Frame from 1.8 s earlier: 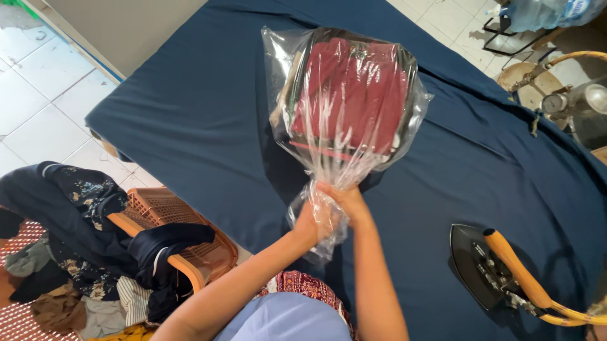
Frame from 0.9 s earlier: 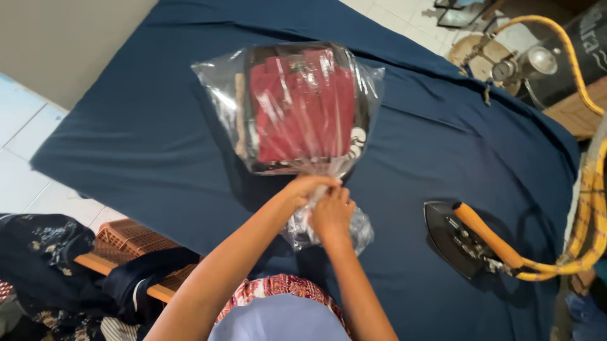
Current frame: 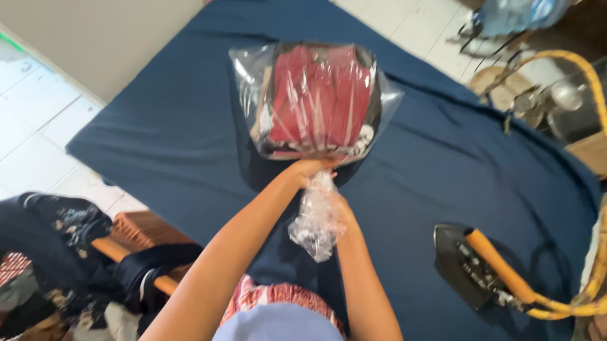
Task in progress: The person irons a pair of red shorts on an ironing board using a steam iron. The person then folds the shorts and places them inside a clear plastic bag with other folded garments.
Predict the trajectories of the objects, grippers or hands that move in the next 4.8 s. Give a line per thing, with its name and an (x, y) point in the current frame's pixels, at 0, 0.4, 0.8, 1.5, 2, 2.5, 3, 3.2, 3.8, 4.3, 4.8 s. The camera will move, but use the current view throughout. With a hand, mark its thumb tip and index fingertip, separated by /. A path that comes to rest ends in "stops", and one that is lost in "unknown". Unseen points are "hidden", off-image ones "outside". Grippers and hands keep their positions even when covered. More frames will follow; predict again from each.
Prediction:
clear plastic bag of folded clothes: (318, 106) (305, 111) (308, 104) (312, 104) (311, 103) (314, 102) (311, 104) (313, 103) (310, 106) stops
left hand: (339, 159)/(342, 159) (329, 188)/(313, 180) (314, 173)/(319, 163) (324, 177)/(311, 174) (323, 172)/(326, 169) (323, 170)/(326, 168) (319, 184)/(313, 174) (316, 181)/(319, 176) (318, 183)/(317, 181) (320, 183)/(323, 170) (318, 187)/(320, 172)
right hand: (315, 183)/(308, 183) (322, 198)/(324, 190) (323, 206)/(327, 197) (334, 192)/(337, 187) (300, 230)/(312, 209) (321, 202)/(331, 187) (316, 221)/(312, 206) (311, 244)/(315, 214) (338, 207)/(342, 199) (322, 217)/(335, 202) (345, 188)/(346, 180)

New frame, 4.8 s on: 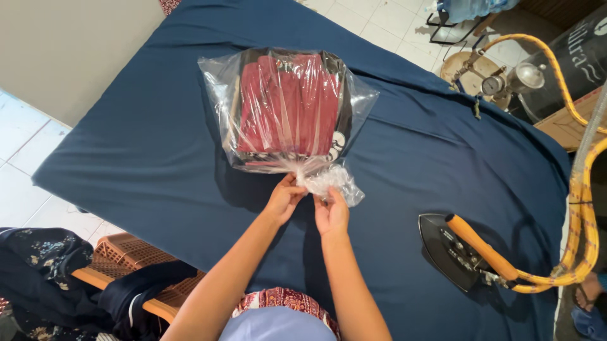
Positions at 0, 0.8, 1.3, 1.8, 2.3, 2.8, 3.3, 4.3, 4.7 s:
clear plastic bag of folded clothes: (288, 111) (290, 108) (283, 109) (290, 103) (287, 104) (303, 117) (296, 113) (294, 114) (290, 121)
left hand: (305, 188)/(305, 173) (302, 189)/(306, 180) (305, 193)/(308, 182) (310, 194)/(309, 183) (300, 193)/(301, 180) (291, 170)/(290, 164) (289, 166)/(293, 165) (281, 174)/(284, 172) (274, 175)/(275, 170)
right hand: (332, 187)/(332, 180) (303, 222)/(299, 215) (310, 218)/(311, 211) (303, 224)/(298, 215) (311, 208)/(304, 200) (319, 170)/(310, 168) (312, 189)/(315, 183) (325, 172)/(307, 162) (310, 171)/(306, 169)

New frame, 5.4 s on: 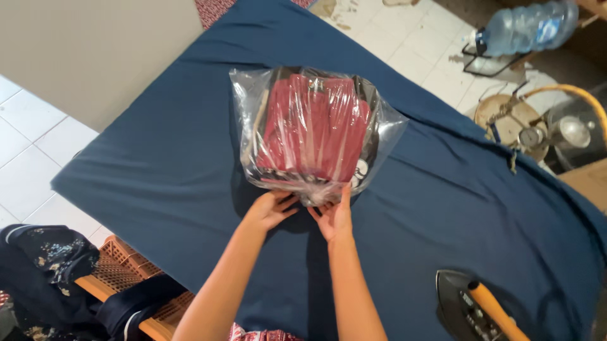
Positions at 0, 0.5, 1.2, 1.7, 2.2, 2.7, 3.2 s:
clear plastic bag of folded clothes: (312, 133) (318, 104) (244, 52) (239, 63) (243, 49) (249, 56) (238, 59)
left hand: (282, 190)/(283, 183) (317, 164)/(289, 120) (268, 106)/(235, 76) (274, 129)/(229, 99) (249, 134)/(234, 129) (242, 114)/(243, 119) (230, 119)/(235, 122)
right hand: (351, 186)/(328, 184) (378, 132)/(354, 135) (300, 53)/(288, 59) (334, 52)/(342, 53) (315, 67)/(315, 65) (312, 51)/(290, 66) (297, 66)/(308, 66)

